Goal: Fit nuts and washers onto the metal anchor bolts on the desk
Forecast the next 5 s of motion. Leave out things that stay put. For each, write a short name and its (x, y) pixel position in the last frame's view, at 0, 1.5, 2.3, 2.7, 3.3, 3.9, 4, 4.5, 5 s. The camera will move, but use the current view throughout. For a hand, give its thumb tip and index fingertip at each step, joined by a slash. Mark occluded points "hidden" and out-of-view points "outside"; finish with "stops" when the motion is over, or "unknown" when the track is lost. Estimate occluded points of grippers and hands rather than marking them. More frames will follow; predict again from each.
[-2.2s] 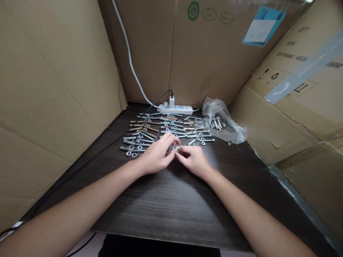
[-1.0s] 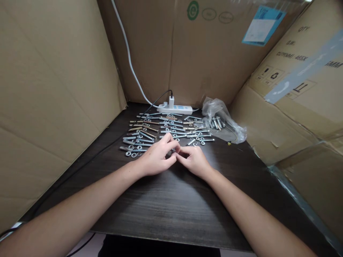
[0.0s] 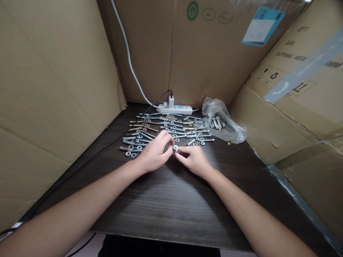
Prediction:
silver anchor bolt with nut fitted: (176, 149) (178, 148) (181, 150) (182, 151) (181, 143) (226, 125) (226, 122) stops
left hand: (170, 148)/(174, 148) (174, 150)/(177, 148) (176, 153)/(178, 151) (177, 154)/(178, 152) (172, 146)/(173, 143) (169, 148)/(174, 147) (169, 148)/(173, 148) (169, 148)/(173, 148) (175, 158)/(178, 161)
right hand: (176, 155)/(175, 158) (182, 146)/(185, 156) (185, 143)/(191, 160) (184, 143)/(189, 160) (187, 138)/(190, 150) (224, 122)/(225, 128) (225, 121)/(225, 127) (225, 123)/(224, 123) (218, 127)/(215, 128)

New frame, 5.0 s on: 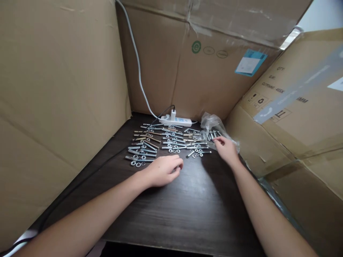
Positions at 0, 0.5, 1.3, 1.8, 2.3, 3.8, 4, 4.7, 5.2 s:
silver sleeve anchor bolt: (136, 159) (144, 162) (157, 168) (184, 160) (185, 155) (191, 154) (193, 154) (188, 159) (184, 151)
left hand: (178, 169)/(181, 172) (136, 156)/(142, 156) (147, 172)/(148, 171) (175, 159)/(175, 160) (178, 153)/(180, 148) (185, 166)/(188, 140) (186, 165)/(189, 139) (185, 167)/(194, 148) (182, 160)/(188, 141)
right hand: (216, 141)/(213, 141) (169, 163)/(165, 162) (167, 169)/(167, 168) (192, 163)/(190, 163) (190, 164)/(189, 163) (190, 162)/(187, 162) (191, 161)/(188, 161) (188, 165)/(186, 164) (187, 167)/(184, 167)

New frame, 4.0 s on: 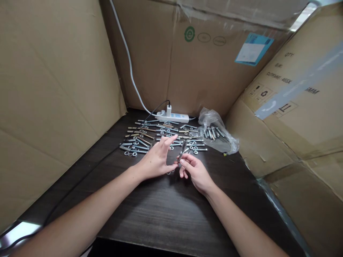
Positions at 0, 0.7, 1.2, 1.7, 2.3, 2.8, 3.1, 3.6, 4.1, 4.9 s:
silver sleeve anchor bolt: (182, 152) (177, 157) (172, 149) (170, 148) (170, 148) (171, 150) (174, 154) (172, 152) stops
silver hex nut: (162, 171) (162, 171) (162, 171) (162, 171) (162, 171) (179, 159) (182, 156) (177, 164) (176, 163) (175, 162)
left hand: (176, 163)/(178, 136) (175, 165)/(183, 146) (172, 157)/(177, 138) (169, 156)/(176, 137) (170, 156)/(176, 137) (170, 158)/(176, 139) (172, 164)/(180, 144) (171, 161)/(178, 141) (169, 161)/(178, 141) (169, 161)/(176, 141)
right hand: (180, 159)/(178, 159) (177, 163)/(176, 162) (177, 165)/(174, 165) (163, 176)/(163, 168) (164, 177)/(163, 171) (181, 161)/(181, 159) (183, 159)/(183, 157) (178, 165)/(179, 165) (171, 174)/(169, 172) (171, 175)/(171, 174)

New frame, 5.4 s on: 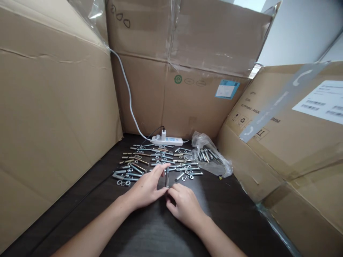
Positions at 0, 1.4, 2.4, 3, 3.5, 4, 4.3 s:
silver sleeve anchor bolt: (167, 177) (178, 192) (164, 172) (167, 177) (168, 179) (172, 183) (180, 197)
flat silver washer: hidden (180, 180) (164, 164) (167, 168) (168, 169) (173, 173) (181, 186)
thin split lock washer: (169, 200) (169, 200) (169, 200) (169, 200) (170, 199) (178, 186) (180, 185)
left hand: (164, 188)/(171, 166) (174, 206)/(182, 181) (163, 183)/(167, 164) (165, 188)/(170, 168) (167, 190)/(172, 170) (171, 198)/(176, 175) (178, 213)/(185, 184)
right hand: (170, 198)/(168, 199) (180, 180)/(177, 178) (178, 195)/(174, 197) (173, 199)/(172, 201) (174, 200)/(174, 201) (181, 185)/(178, 186) (184, 181)/(180, 182)

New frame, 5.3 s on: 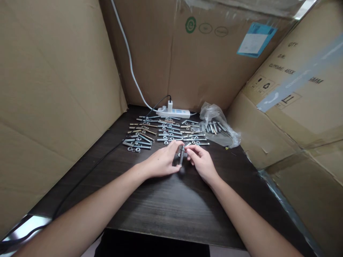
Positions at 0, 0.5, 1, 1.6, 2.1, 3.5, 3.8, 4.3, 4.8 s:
silver sleeve anchor bolt: (182, 156) (178, 151) (185, 158) (186, 158) (186, 161) (184, 165) stops
silver hex nut: (181, 156) (182, 156) (187, 148) (189, 148) (188, 151) stops
flat silver washer: (182, 148) (179, 143) (186, 151) (188, 150) (188, 153) stops
thin split lock washer: (183, 147) (179, 142) (187, 149) (189, 150) (187, 152) stops
left hand: (178, 166)/(185, 147) (176, 162)/(182, 143) (182, 169)/(189, 148) (184, 169)/(190, 151) (183, 171)/(188, 153) stops
right hand: (187, 151)/(184, 150) (183, 158)/(181, 156) (192, 147)/(187, 147) (192, 147)/(187, 145) (189, 149)/(185, 147) (186, 153)/(184, 153) (186, 154)/(185, 154) (187, 153)/(185, 155) (190, 152)/(185, 152)

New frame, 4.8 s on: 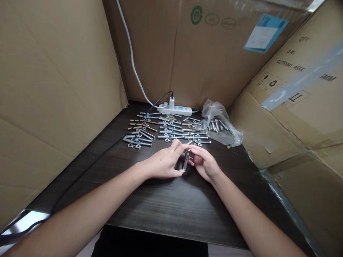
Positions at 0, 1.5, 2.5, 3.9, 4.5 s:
right hand: (192, 150)/(186, 149) (193, 148)/(188, 148) (193, 148)/(188, 148) (192, 148)/(188, 149) (197, 144)/(192, 149)

